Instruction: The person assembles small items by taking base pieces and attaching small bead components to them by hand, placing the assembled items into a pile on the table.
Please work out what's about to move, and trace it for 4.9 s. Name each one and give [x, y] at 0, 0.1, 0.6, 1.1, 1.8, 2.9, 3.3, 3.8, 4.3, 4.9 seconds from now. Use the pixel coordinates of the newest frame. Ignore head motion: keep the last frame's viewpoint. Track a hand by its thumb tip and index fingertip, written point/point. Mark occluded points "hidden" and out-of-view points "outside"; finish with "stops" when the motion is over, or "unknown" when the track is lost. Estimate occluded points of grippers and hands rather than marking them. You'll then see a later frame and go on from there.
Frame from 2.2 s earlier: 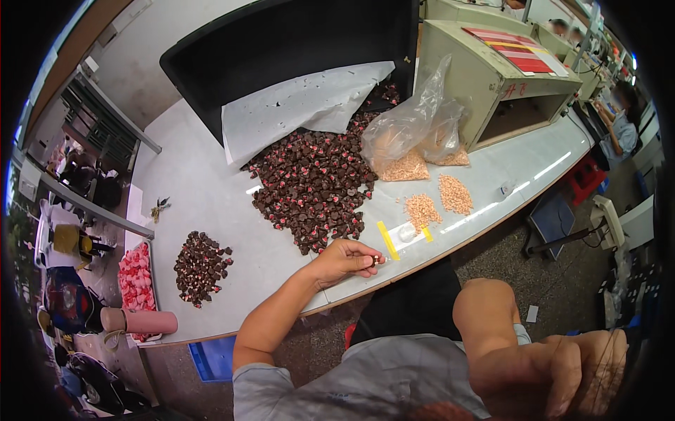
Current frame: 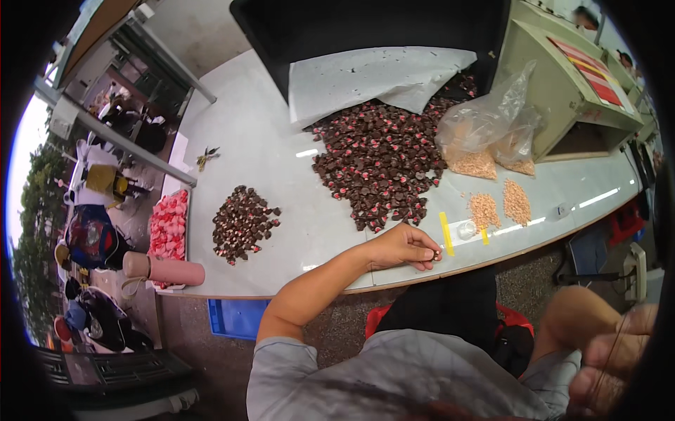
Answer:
small dark brown and pink base piece: hidden hidden hidden [364, 220] [352, 235] [436, 252] [436, 253] [435, 261] [436, 256] [436, 253]
left hand: [435, 252]/[440, 251] [439, 253]/[445, 252] [308, 213]/[306, 203] [360, 227]/[355, 217] [357, 237]/[357, 224] [434, 251]/[434, 252] [434, 247]/[434, 247] [433, 261]/[433, 261] [437, 255]/[439, 252] [437, 253]/[443, 248]
right hand: [575, 384]/[580, 377] [587, 349]/[591, 342] [541, 237]/[533, 228] [522, 235]/[524, 224] [495, 232]/[498, 230] [446, 253]/[447, 248] [444, 253]/[446, 244] [443, 264]/[446, 259] [479, 238]/[481, 236] [481, 230]/[487, 231]

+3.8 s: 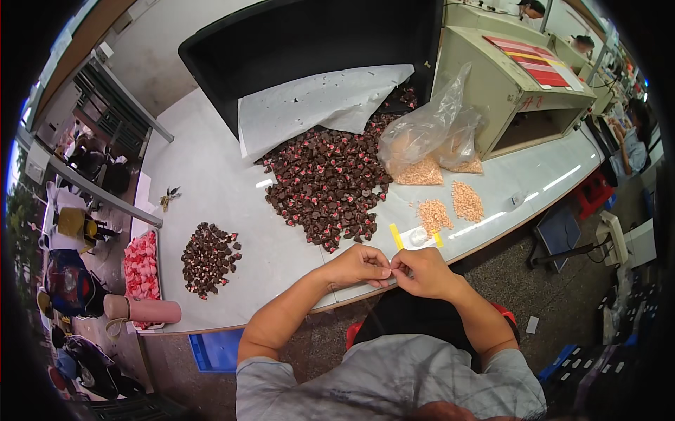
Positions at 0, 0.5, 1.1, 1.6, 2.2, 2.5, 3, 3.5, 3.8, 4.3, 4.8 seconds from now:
small dark brown and pink base piece: [389, 270] [389, 265] [390, 263] [394, 258] [390, 260] [389, 257] [384, 259] [383, 264] [386, 265] [390, 270] [390, 273]
left hand: [388, 271]/[388, 271] [390, 265]/[393, 262] [390, 263]/[396, 257] [389, 258]/[394, 251] [386, 258]/[391, 252] [385, 258]/[389, 252] [382, 260]/[385, 252] [380, 262]/[384, 255] [383, 263]/[390, 258] [385, 265]/[390, 265] [388, 267]/[390, 268]
right hand: [397, 272]/[398, 266] [427, 241]/[428, 239] [430, 233]/[436, 233] [407, 255]/[408, 253] [397, 260]/[400, 257] [399, 258]/[400, 256] [475, 223]/[476, 221] [467, 226]/[468, 225] [470, 227]/[472, 227] [400, 263]/[406, 260] [397, 269]/[399, 264]

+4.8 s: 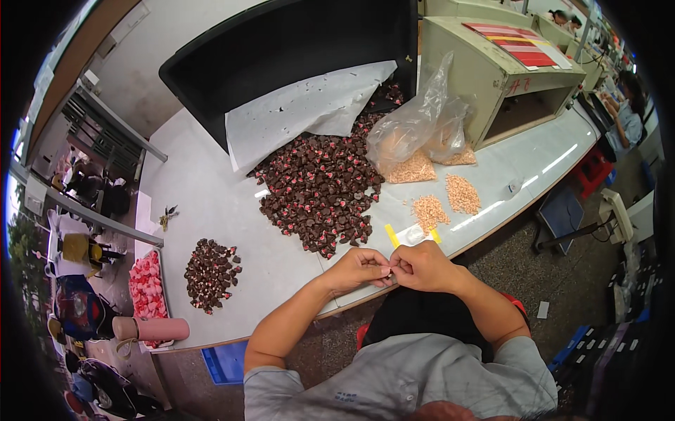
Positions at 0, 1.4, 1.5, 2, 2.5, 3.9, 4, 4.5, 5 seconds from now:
left hand: [387, 268]/[390, 269] [386, 262]/[393, 256] [385, 262]/[393, 256] [385, 263]/[392, 257] [380, 263]/[387, 258] [294, 258]/[289, 246] [316, 259]/[315, 248] [321, 262]/[318, 255] [322, 271]/[320, 262]
right hand: [396, 269]/[398, 265] [403, 256]/[405, 255] [399, 258]/[400, 258] [398, 256]/[403, 252] [390, 259]/[399, 253] [425, 235]/[432, 237] [425, 235]/[432, 237] [424, 237]/[430, 238] [454, 226]/[453, 223]

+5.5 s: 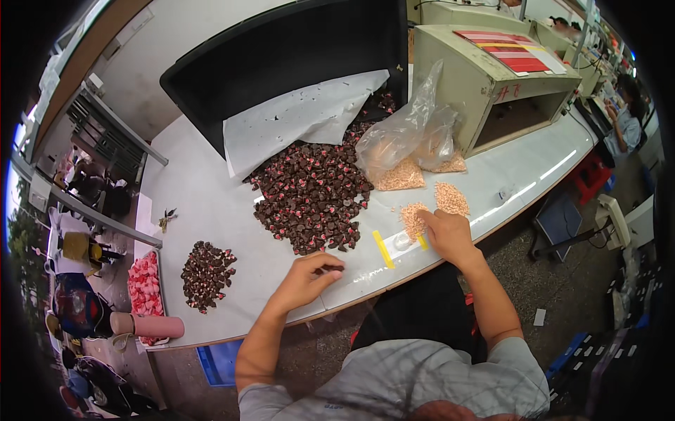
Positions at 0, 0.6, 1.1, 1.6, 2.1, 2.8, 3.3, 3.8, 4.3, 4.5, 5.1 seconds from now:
small dark brown and pink base piece: [337, 268] [371, 271] [369, 267] [375, 282] [369, 274] [368, 277] [366, 276] [374, 267] stops
left hand: [336, 272]/[338, 265] [369, 269]/[373, 265] [370, 262]/[375, 260] [373, 279]/[378, 276] [366, 272]/[370, 271] [367, 273]/[370, 272] [363, 273]/[369, 270] [373, 267]/[379, 260] [375, 265]/[381, 258] [373, 262]/[379, 255] [370, 262]/[377, 254]
right hand: [431, 224]/[422, 213] [445, 234]/[444, 231] [435, 241]/[439, 240] [384, 280]/[388, 275] [374, 278]/[381, 271] [376, 278]/[385, 274] [379, 273]/[386, 267] [416, 237]/[418, 235] [411, 239]/[418, 236] [409, 239]/[412, 238] [384, 261]/[385, 256]

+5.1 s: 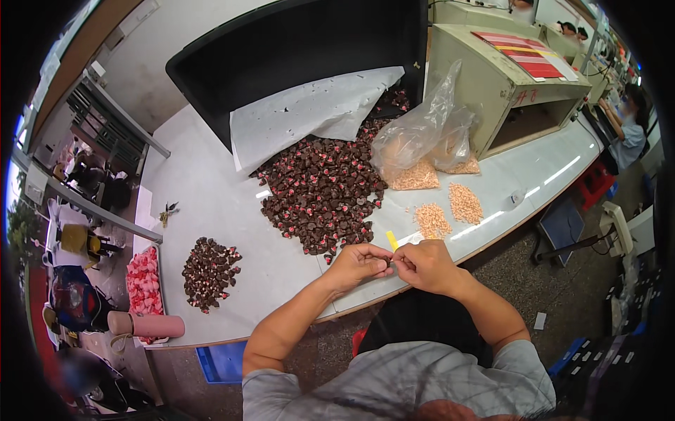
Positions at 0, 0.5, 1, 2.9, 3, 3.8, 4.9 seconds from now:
small dark brown and pink base piece: [389, 263] [386, 262] [387, 264] [389, 267] [389, 268] [392, 280] [394, 284]
right hand: [399, 262]/[400, 257] [394, 265]/[395, 261] [482, 213]/[481, 212] [476, 226]/[480, 226] [476, 226]/[481, 226] [430, 263]/[434, 261] [400, 278]/[403, 275]

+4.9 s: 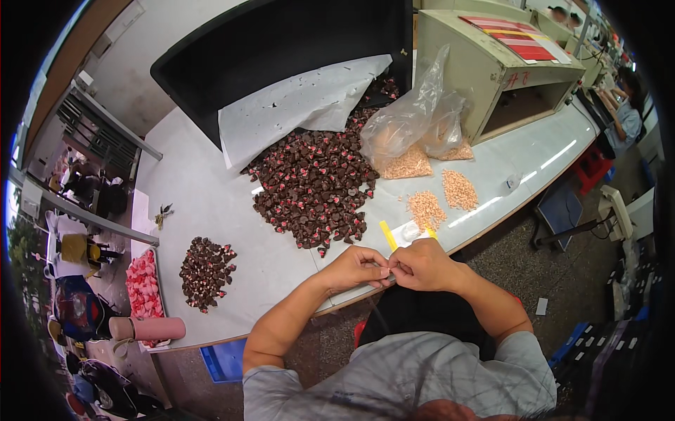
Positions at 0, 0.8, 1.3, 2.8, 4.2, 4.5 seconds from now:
small dark brown and pink base piece: [389, 275] [388, 261] [387, 256] [380, 257] hidden hidden
left hand: [387, 269]/[388, 270] [387, 262]/[394, 255] [384, 256]/[392, 249] [376, 255]/[384, 250] [286, 235]/[274, 230] [282, 240]/[272, 232]
right hand: [395, 268]/[398, 265] [423, 227]/[427, 225] [416, 232]/[421, 231] [421, 228]/[424, 224] [449, 209]/[450, 207] [450, 209]/[451, 207]

